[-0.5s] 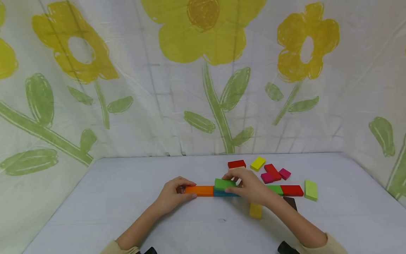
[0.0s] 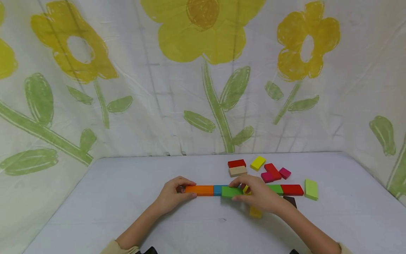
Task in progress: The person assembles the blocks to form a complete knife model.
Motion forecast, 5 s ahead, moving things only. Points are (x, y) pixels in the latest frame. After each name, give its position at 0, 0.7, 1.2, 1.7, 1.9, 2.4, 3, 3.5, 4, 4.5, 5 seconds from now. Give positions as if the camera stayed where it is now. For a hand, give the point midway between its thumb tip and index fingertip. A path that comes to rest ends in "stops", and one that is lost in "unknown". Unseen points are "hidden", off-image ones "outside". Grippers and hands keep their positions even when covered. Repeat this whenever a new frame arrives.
green rectangular block: (232, 192) (233, 199) stops
right hand: (228, 194) (229, 200) (230, 203) (231, 201) (231, 201) (233, 202) (233, 202) (234, 196) (244, 196) (250, 204) (254, 206)

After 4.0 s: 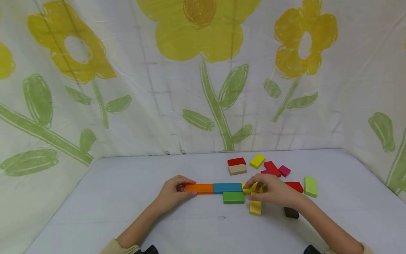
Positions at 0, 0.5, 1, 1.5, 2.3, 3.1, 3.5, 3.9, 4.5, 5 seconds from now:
pale yellow block: (255, 205) (255, 203) (257, 206) (256, 208) (249, 207) (239, 205) (236, 205) (234, 206) stops
right hand: (244, 194) (249, 202) (254, 204) (253, 208) (247, 206) (236, 206) (232, 205) stops

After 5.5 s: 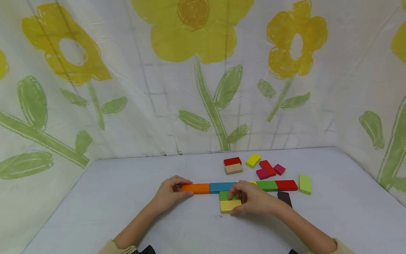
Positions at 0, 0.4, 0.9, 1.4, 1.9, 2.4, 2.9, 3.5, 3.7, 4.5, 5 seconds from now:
red rectangular block: (268, 168) (268, 168) (268, 168) (268, 168) (268, 168) (265, 165) (266, 165) (265, 164) (264, 163) (258, 164) (254, 171)
right hand: (227, 206) (230, 202) (238, 187) (251, 169) (260, 160) (262, 162) (262, 163) (259, 160) (258, 159) (252, 163) (248, 170)

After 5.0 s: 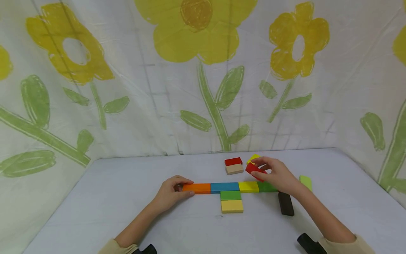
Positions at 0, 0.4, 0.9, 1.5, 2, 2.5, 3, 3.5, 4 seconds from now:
red rectangular block: (256, 171) (250, 181) (243, 194) (236, 209) (235, 214) stops
right hand: (249, 170) (242, 179) (236, 194) (229, 209) (227, 215) (226, 216) (225, 216) (225, 216) (227, 210)

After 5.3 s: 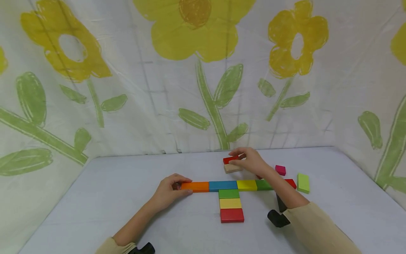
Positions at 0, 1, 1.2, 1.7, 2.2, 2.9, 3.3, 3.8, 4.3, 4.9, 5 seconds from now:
dark red rectangular block: (231, 159) (228, 159) (227, 159) (226, 158) (228, 157) (236, 158) (240, 170) (245, 185) (247, 189) stops
left hand: (189, 187) (189, 187) (188, 187) (189, 187) (193, 185) (220, 194) (223, 202) stops
right hand: (227, 159) (222, 158) (221, 158) (221, 159) (223, 157) (231, 159) (235, 171) (240, 185) (242, 190) stops

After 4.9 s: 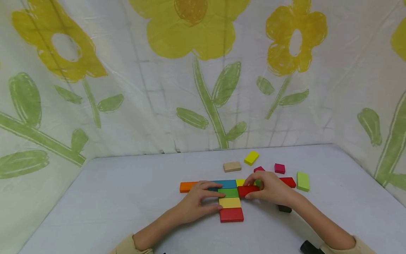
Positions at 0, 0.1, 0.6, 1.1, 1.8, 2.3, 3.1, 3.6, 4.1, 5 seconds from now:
right hand: (242, 192) (242, 192) (242, 194) (242, 193) (243, 192) (254, 185) (290, 170) (298, 181) (302, 181) (306, 179)

